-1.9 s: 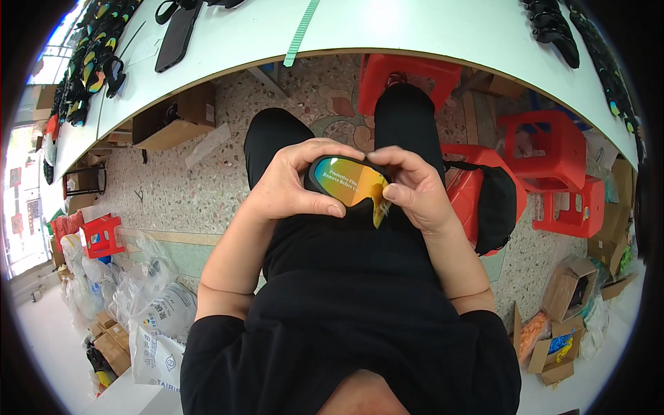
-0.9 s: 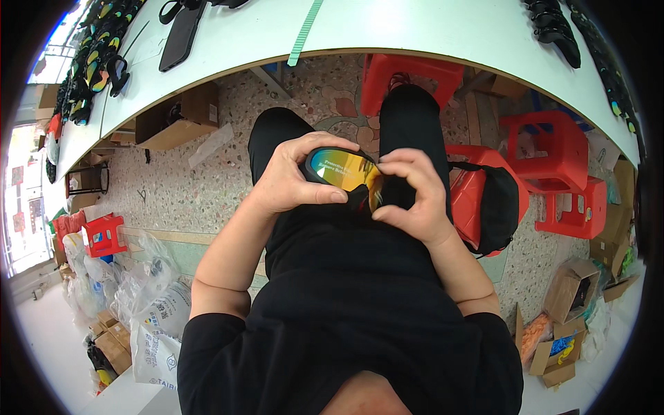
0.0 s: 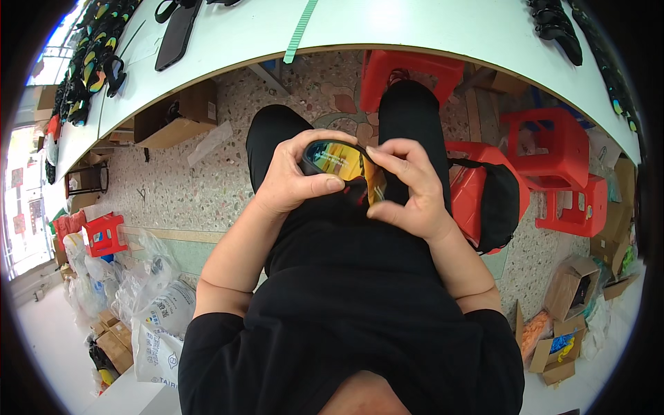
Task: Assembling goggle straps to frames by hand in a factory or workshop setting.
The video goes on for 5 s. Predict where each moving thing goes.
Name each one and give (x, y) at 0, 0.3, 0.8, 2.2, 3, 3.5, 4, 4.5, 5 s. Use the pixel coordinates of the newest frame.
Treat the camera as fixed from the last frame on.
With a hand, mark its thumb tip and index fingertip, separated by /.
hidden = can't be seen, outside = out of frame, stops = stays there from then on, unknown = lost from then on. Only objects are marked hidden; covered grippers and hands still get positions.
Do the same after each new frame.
black-framed goggles with mirrored lens: (345, 168) (344, 167) (357, 178) (366, 167) (368, 144) (364, 135) (367, 137) (374, 150) (380, 157)
left hand: (340, 188)/(348, 142) (339, 190)/(346, 140) (356, 197)/(353, 148) (344, 168)/(334, 144) (360, 156)/(339, 138) (363, 151)/(340, 129) (365, 151)/(344, 132) (373, 162)/(351, 143) (380, 171)/(358, 154)
right hand: (368, 203)/(369, 158) (367, 215)/(375, 162) (379, 216)/(376, 159) (436, 170)/(403, 153) (375, 200)/(393, 146) (372, 188)/(382, 143) (371, 187)/(382, 143) (400, 163)/(393, 154) (394, 162)/(397, 165)

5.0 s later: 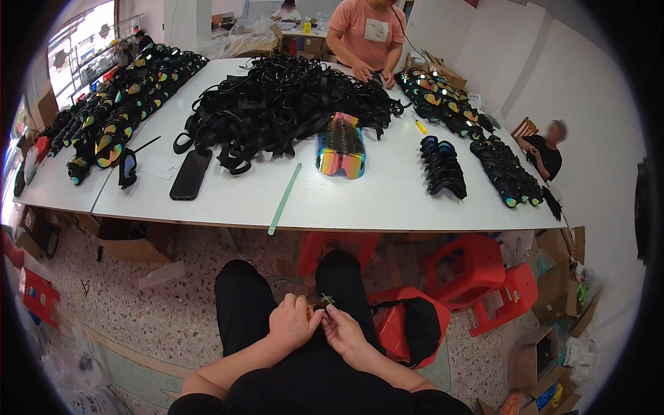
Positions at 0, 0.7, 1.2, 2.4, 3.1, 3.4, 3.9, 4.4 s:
black-framed goggles with mirrored lens: (319, 303) (321, 304) (337, 295) (305, 293) (324, 319) (322, 317) stops
left hand: (319, 313)/(303, 301) (320, 317)/(304, 298) (335, 312)/(315, 285) (302, 303)/(293, 284) (320, 328)/(307, 322) (323, 330)/(305, 323) (316, 336)/(301, 324) (308, 317)/(306, 309)
right hand: (329, 306)/(331, 309) (322, 310)/(324, 309) (329, 305)/(331, 294) (324, 325)/(328, 323) (324, 329)/(325, 319) (324, 326)/(326, 318) (315, 333)/(314, 316) (311, 332)/(317, 313)

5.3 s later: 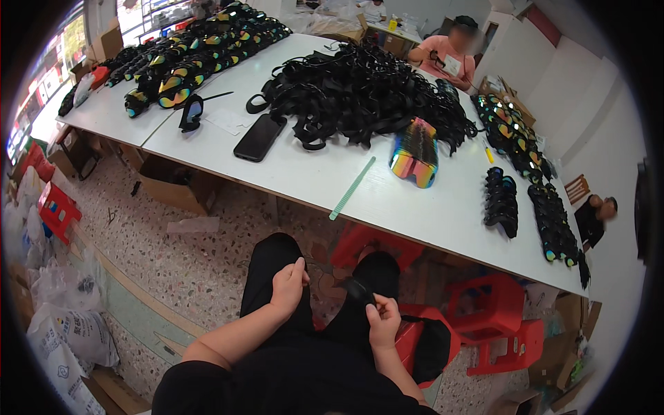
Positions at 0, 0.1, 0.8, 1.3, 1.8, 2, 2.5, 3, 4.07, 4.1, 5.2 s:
black-framed goggles with mirrored lens: (358, 292) (358, 291) (335, 296) (338, 297) (331, 288) (323, 287) (324, 291) (318, 289) (327, 277) (329, 277) (356, 294)
left hand: (305, 263)/(310, 278) (323, 280)/(326, 281) (342, 309)/(346, 299) (339, 313)/(343, 301) (340, 300)/(342, 293) (335, 299)/(337, 293) (333, 305)/(337, 300) (328, 303)/(331, 297) (334, 291)/(344, 277) (337, 293)/(348, 278) (363, 310)/(368, 296)
right hand: (362, 308)/(370, 297) (360, 306)/(369, 295) (331, 308)/(347, 282) (332, 308)/(345, 285) (354, 291)/(366, 274) (368, 222)/(372, 217) (371, 120)/(379, 114) (391, 118)/(391, 113) (356, 312)/(365, 301) (363, 307)/(374, 296) (371, 304)/(374, 291)

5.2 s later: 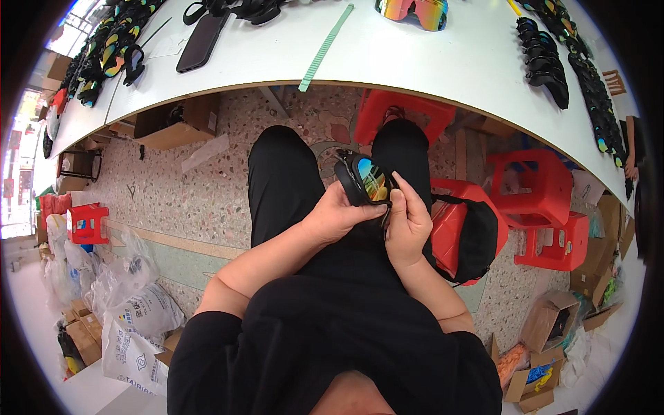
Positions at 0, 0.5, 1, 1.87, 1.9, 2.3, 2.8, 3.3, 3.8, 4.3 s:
black-framed goggles with mirrored lens: (368, 184) (363, 168) (396, 206) (396, 213) (395, 213) (393, 215) (396, 213) (403, 216) (396, 214) (385, 212)
left hand: (380, 205)/(384, 185) (372, 184)/(378, 161) (401, 199)/(391, 167) (398, 211)/(398, 188) (399, 211)/(398, 188) (388, 198)/(385, 183) (387, 194)/(385, 187) (400, 199)/(398, 199) (381, 226)/(372, 216) (372, 216)/(368, 205)
right hand: (391, 194)/(393, 175) (393, 200)/(390, 195) (407, 186)/(404, 178) (412, 211)/(414, 199) (412, 210)/(414, 196) (407, 208)/(408, 192) (406, 212)/(408, 194) (421, 199)/(422, 203) (397, 225)/(415, 210) (397, 227)/(406, 206)

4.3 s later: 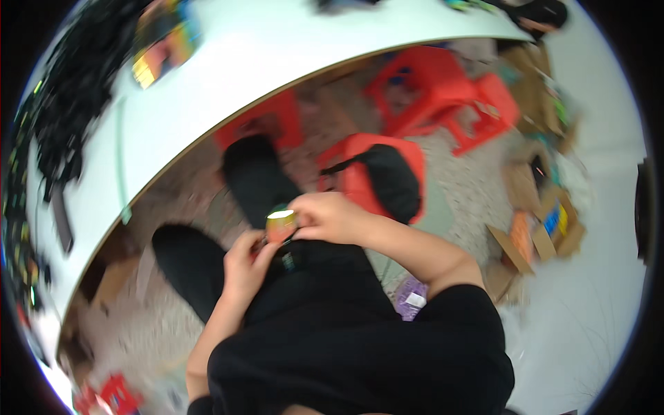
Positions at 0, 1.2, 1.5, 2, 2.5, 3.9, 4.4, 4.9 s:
black-framed goggles with mirrored lens: (282, 232) (288, 230) (296, 229) (300, 230) (301, 234) (280, 254) (278, 252) (285, 259)
left hand: (275, 243)/(266, 237) (267, 224)/(265, 211) (277, 224)/(276, 210) (290, 218)/(288, 214) (293, 223)/(287, 221) (281, 263)/(262, 228) (284, 258)/(260, 238) (290, 275)/(261, 245)
right hand: (301, 238)/(294, 215) (295, 226)/(294, 204) (301, 206)/(301, 203) (304, 220)/(302, 212) (303, 224)/(304, 212) (283, 241)/(276, 226) (301, 261)/(292, 250) (306, 267)/(293, 237)

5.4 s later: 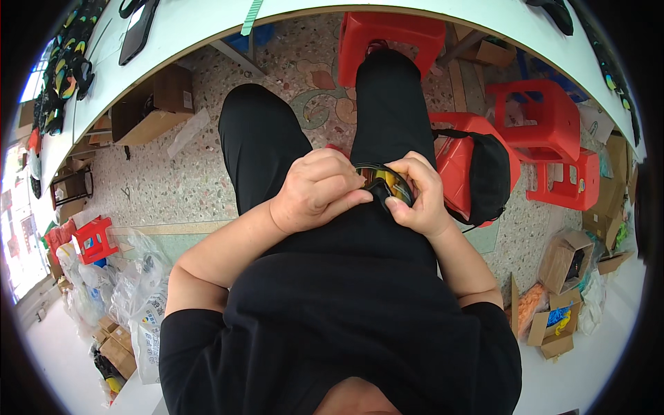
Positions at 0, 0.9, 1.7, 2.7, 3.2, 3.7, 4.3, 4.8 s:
black-framed goggles with mirrored lens: (381, 184) (379, 185) (374, 177) (367, 190) (373, 173) (430, 137) (535, 21) (543, 11)
left hand: (367, 200)/(363, 182) (374, 191)/(370, 165) (369, 171)/(362, 163) (361, 211)/(358, 166) (361, 184)/(358, 152) (352, 158)/(358, 137) (365, 157)/(364, 149) (363, 159)/(363, 153)
right hand: (387, 203)/(392, 173) (377, 212)/(381, 170) (372, 197)/(378, 162) (374, 209)/(381, 166) (374, 181)/(383, 154) (485, 144)/(485, 116) (555, 41)/(561, 44) (511, 6)/(553, 3)

